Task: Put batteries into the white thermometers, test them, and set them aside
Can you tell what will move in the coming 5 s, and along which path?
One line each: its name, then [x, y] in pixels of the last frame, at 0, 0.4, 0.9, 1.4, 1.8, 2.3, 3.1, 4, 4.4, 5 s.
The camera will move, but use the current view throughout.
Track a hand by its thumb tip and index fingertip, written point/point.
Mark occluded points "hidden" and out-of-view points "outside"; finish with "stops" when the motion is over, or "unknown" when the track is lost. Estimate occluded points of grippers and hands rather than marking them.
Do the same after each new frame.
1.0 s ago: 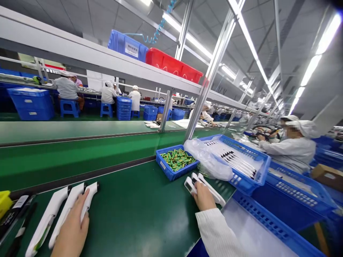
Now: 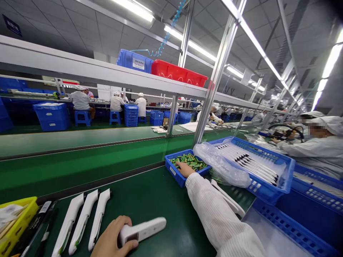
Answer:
white thermometer: [162, 214] [126, 227] [115, 228] [120, 207] [123, 205] [121, 201] [123, 203] [123, 204] [116, 195] [116, 195]
white thermometer: [225, 198] [225, 198] [225, 198] [225, 198] [225, 198] [225, 198] [225, 198] [211, 191] [191, 211] [148, 229]
pair of green batteries: hidden [177, 164] [171, 167] [139, 218] [137, 221] [132, 216] [133, 223] hidden hidden hidden
right hand: [174, 168]/[174, 166] [173, 165]/[174, 165] [169, 165]/[171, 162] [136, 217]/[134, 221] [133, 224]/[130, 223] [137, 214]/[127, 212] [130, 235]/[140, 222] [216, 196]/[218, 191] [197, 224]/[193, 213] [177, 170]/[177, 168]

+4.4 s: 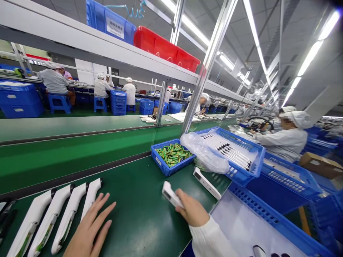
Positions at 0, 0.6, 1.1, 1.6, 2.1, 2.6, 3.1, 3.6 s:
white thermometer: [174, 198] [128, 222] [93, 232] [92, 232] [100, 217] [89, 214] [92, 213] [89, 213]
pair of green batteries: hidden hidden hidden [167, 150] [116, 218] [104, 216] [107, 218] [107, 220]
left hand: [108, 223]/[117, 202] [114, 235]/[127, 214] [84, 209]/[104, 204] [92, 209]/[109, 207] [100, 210]/[106, 206] [88, 208]/[87, 195] [93, 209]/[90, 197] [90, 211]/[85, 201]
right hand: [179, 209]/[175, 200] [163, 160]/[164, 157] [160, 160]/[161, 159] [163, 154]/[166, 153] [117, 217]/[114, 217] [109, 223]/[99, 219] [114, 211]/[110, 212] [106, 234]/[119, 216]

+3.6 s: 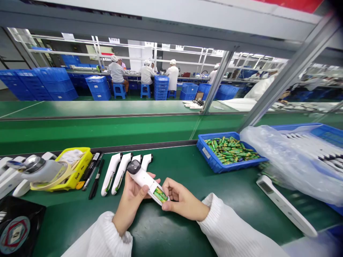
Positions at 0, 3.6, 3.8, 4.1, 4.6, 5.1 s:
white thermometer: [147, 183] [160, 164] stops
white thermometer: [286, 206] hidden [152, 195] [150, 190] [147, 185] [142, 179]
pair of green batteries: hidden hidden [219, 143] [180, 164] [162, 194] [161, 188]
right hand: [162, 208]/[169, 196] [218, 143]/[220, 142] [216, 143]/[220, 139] [182, 157]/[183, 157] [161, 198]/[156, 195] [173, 184]/[161, 176]

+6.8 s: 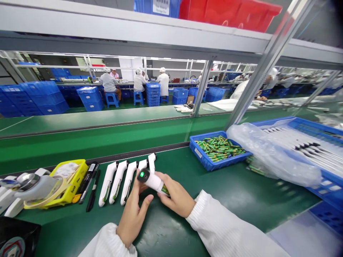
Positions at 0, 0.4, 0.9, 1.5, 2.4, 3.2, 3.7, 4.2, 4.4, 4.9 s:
white thermometer: [141, 166] [141, 166] [140, 179] [145, 188] [143, 184] [142, 184] [145, 186] [142, 187] [139, 189] [135, 189]
white thermometer: [152, 163] [152, 163] [152, 170] [163, 176] [157, 178] [156, 180] [158, 179] [154, 183] [149, 184] [146, 183]
white thermometer: [154, 182] [177, 160] [182, 161] stops
left hand: [149, 191]/[143, 172] [146, 190]/[149, 180] [145, 187]/[147, 178] [149, 187]/[153, 189] [146, 189]/[137, 170] [146, 189]/[135, 169] [146, 189]/[134, 171] [149, 191]/[134, 168] [150, 189]/[132, 169] [146, 188]/[130, 170]
right hand: [161, 194]/[155, 173] [181, 168]/[178, 157] [151, 186]/[148, 178] [161, 179]/[156, 174] [155, 190]/[152, 181] [159, 187]/[152, 182] [157, 185]/[154, 181] [157, 188]/[151, 175] [153, 190]/[147, 178] [148, 200]/[152, 209]

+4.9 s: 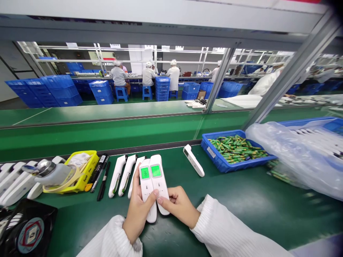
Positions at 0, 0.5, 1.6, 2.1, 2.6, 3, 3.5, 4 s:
white thermometer: [147, 189] [147, 188] [152, 191] [156, 190] [156, 189] [156, 189] [156, 188] [134, 178]
white thermometer: [159, 184] [160, 185] [165, 185] [169, 186] [171, 186] [169, 186] [169, 187] [162, 176]
left hand: [156, 186]/[139, 165] [155, 184]/[139, 165] [161, 189]/[143, 165] [157, 188]/[144, 168] [155, 188]/[146, 166] [156, 187]/[146, 165] [156, 187]/[145, 164] [144, 176]/[127, 158]
right hand: [158, 198]/[161, 207] [157, 198]/[155, 204] [149, 216]/[145, 199] [155, 207]/[150, 198] [157, 214]/[149, 194] [156, 206]/[150, 192] [157, 208]/[150, 194] [164, 186]/[164, 183]

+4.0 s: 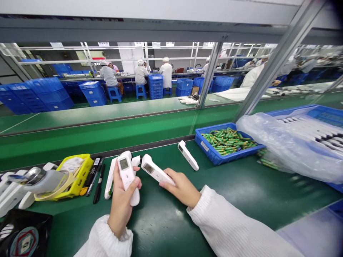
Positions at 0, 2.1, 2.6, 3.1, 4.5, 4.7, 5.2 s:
white thermometer: [136, 161] [136, 161] [136, 161] [136, 161] [149, 185] [149, 188] [145, 188]
white thermometer: [188, 155] [188, 155] [188, 155] [187, 154] [173, 178] stops

